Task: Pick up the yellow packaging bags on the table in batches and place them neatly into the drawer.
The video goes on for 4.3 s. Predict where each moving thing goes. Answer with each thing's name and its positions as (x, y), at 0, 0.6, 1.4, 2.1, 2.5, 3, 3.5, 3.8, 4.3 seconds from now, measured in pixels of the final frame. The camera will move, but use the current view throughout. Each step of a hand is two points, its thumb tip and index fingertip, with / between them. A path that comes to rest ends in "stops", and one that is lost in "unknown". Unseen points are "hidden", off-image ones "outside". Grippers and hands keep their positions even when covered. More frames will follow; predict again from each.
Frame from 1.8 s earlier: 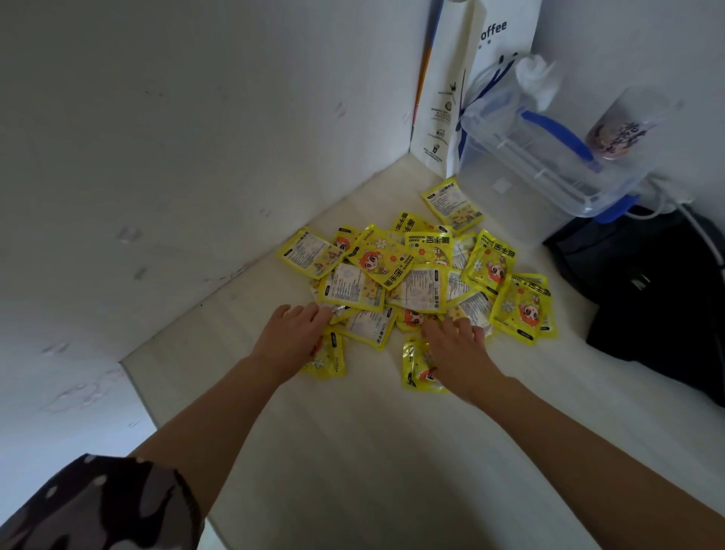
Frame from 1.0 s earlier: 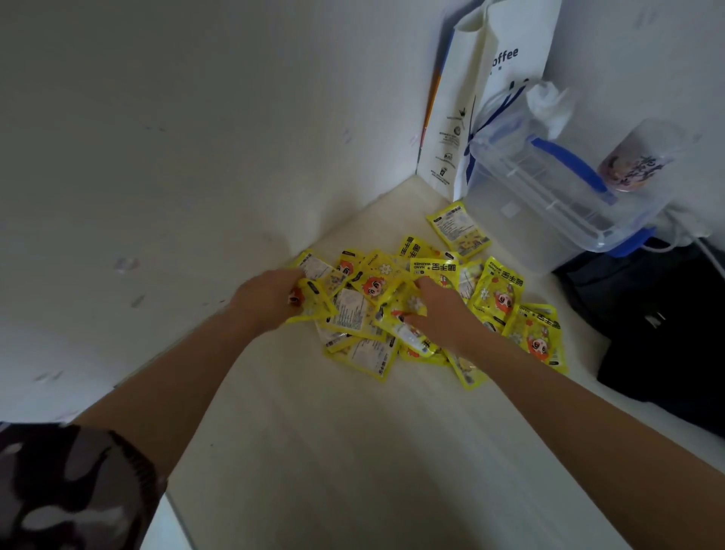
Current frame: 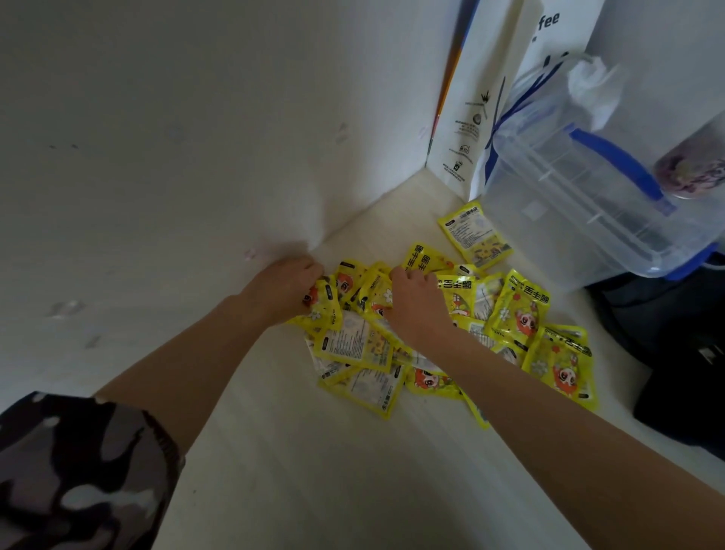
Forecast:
bunch of yellow snack packets: (318, 304) (305, 333) outside outside outside outside outside outside outside
bunch of yellow snack packets: (383, 299) (386, 303) (456, 450) outside outside outside outside outside outside
left hand: (307, 311)/(313, 282) (294, 334)/(295, 315) outside/(387, 520) outside outside outside outside outside outside
right hand: (384, 305)/(397, 279) (394, 324)/(401, 288) (479, 524)/(505, 470) outside outside outside outside outside outside

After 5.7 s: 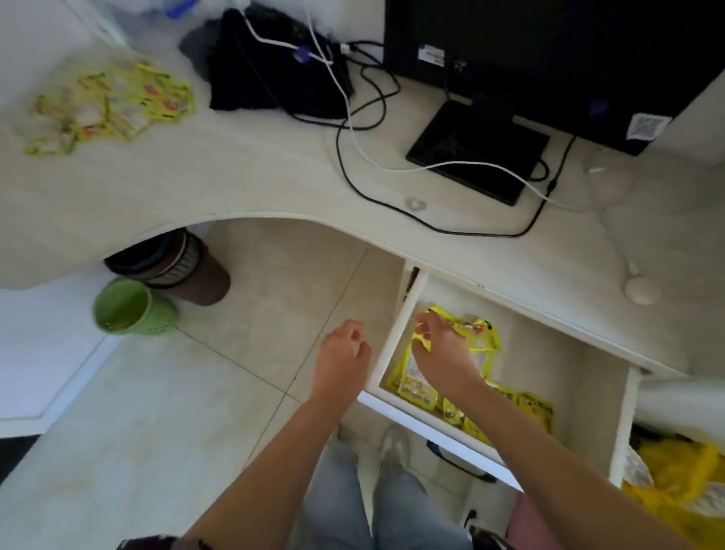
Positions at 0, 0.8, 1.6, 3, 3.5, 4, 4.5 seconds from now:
stack of yellow snack packets: hidden (28, 127) (28, 127) (44, 129) (35, 134) (46, 142) (58, 149)
left hand: (363, 341)/(365, 326) (85, 325)/(90, 314) (27, 199)/(33, 193) (34, 124)/(37, 102) (20, 135)/(23, 126) (30, 140)/(42, 137) (40, 160)/(49, 141)
right hand: (419, 338)/(415, 318) (165, 291)/(169, 275) (83, 152)/(88, 147) (71, 109)/(65, 97) (72, 109)/(59, 97) (96, 101)/(93, 90) (141, 99)/(159, 107)

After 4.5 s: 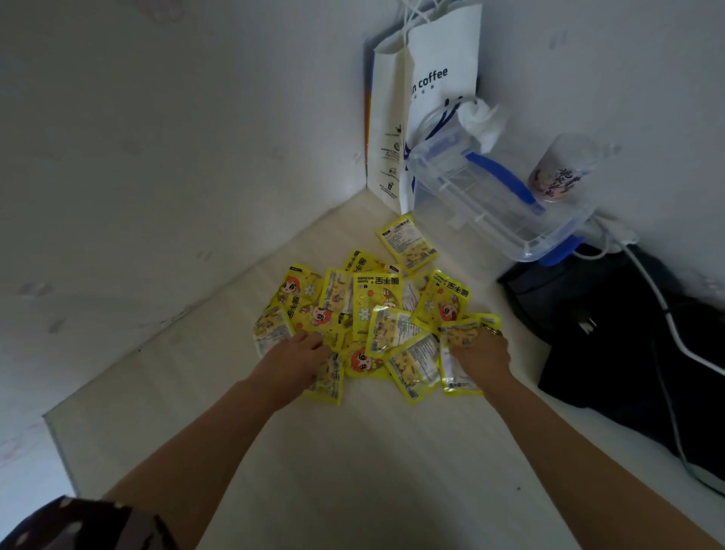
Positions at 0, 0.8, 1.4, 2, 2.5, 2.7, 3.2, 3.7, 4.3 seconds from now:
stack of yellow snack packets: (318, 373) (325, 380) (318, 374) (255, 357) (264, 358) (272, 372) (286, 411) (327, 451) outside
stack of yellow snack packets: (467, 354) (466, 363) (442, 351) (419, 366) (418, 363) (417, 364) (421, 371) (449, 449) outside
left hand: (297, 392)/(315, 366) (316, 414)/(330, 363) (328, 382)/(324, 359) (261, 357)/(245, 339) (273, 352)/(248, 334) (281, 365)/(256, 345) (300, 397)/(275, 387) (341, 439)/(317, 420) outside
right hand: (452, 343)/(460, 345) (463, 348)/(489, 307) (427, 350)/(442, 322) (425, 367)/(405, 345) (422, 362)/(405, 331) (421, 370)/(404, 331) (415, 373)/(407, 345) (430, 427)/(438, 404) outside

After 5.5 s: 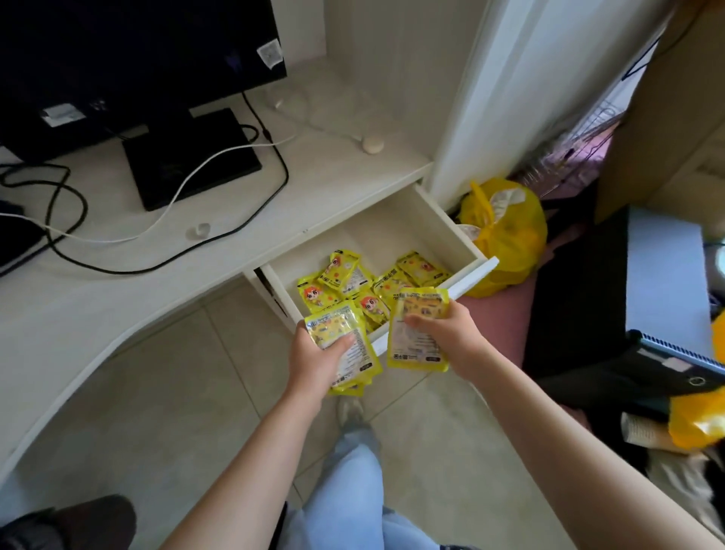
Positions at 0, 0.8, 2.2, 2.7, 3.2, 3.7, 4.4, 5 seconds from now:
stack of yellow snack packets: (343, 346) (365, 288) (359, 268) (356, 278) (356, 278) hidden hidden hidden
stack of yellow snack packets: (418, 329) (415, 254) (402, 237) (404, 241) (404, 241) hidden hidden hidden
left hand: (353, 338)/(331, 327) (376, 262)/(345, 271) (366, 257)/(349, 249) (325, 315)/(313, 309) (218, 486)/(201, 475) outside outside outside
right hand: (405, 320)/(410, 307) (399, 240)/(409, 237) (403, 230)/(401, 221) (349, 276)/(334, 263) (249, 408)/(230, 396) (76, 519)/(65, 502) outside outside

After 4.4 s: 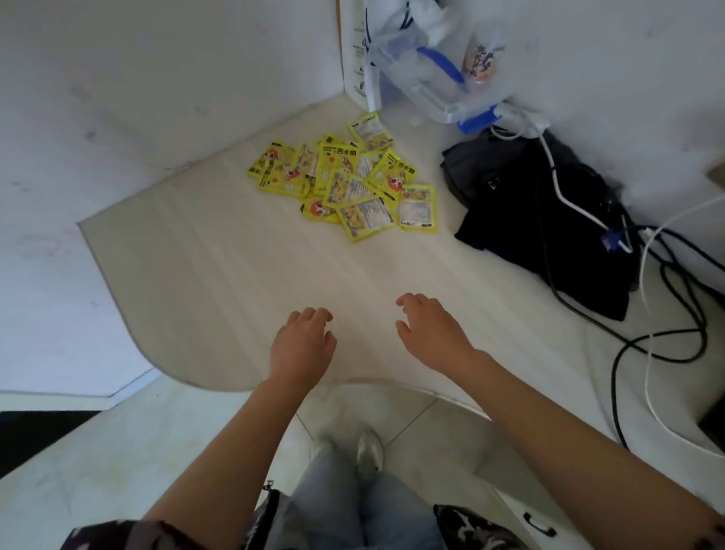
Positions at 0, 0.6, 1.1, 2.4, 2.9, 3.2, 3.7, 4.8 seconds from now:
handful of yellow snack packets: (365, 217) (365, 217) (372, 213) (358, 244) (355, 205) (358, 204) (358, 204) (345, 199)
handful of yellow snack packets: (416, 209) (416, 209) (414, 206) (404, 214) (390, 188) (391, 191) stops
left hand: (326, 329)/(328, 315) (340, 232)/(341, 219) (372, 206)/(366, 179) (344, 235)/(371, 201) (334, 194)/(354, 181) (346, 191)/(359, 176) (345, 196)/(361, 181) (335, 189)/(338, 173)
right hand: (401, 317)/(400, 300) (391, 233)/(398, 223) (407, 201)/(431, 188) (397, 217)/(411, 193) (401, 180)/(387, 173) (394, 178)/(379, 180) (401, 182)/(384, 163) (393, 188)/(387, 175)

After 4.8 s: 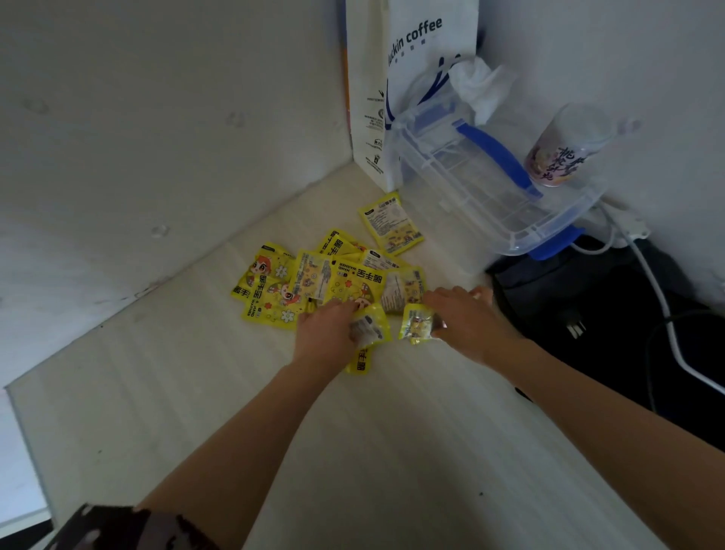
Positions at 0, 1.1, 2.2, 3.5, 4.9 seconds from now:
handful of yellow snack packets: (362, 329) (343, 306) (316, 469) outside outside
handful of yellow snack packets: (419, 323) (400, 298) (438, 480) outside outside
left hand: (350, 330)/(353, 302) (347, 312)/(334, 301) (336, 474)/(322, 460) outside outside
right hand: (429, 327)/(421, 305) (403, 307)/(400, 277) (427, 480)/(443, 463) outside outside

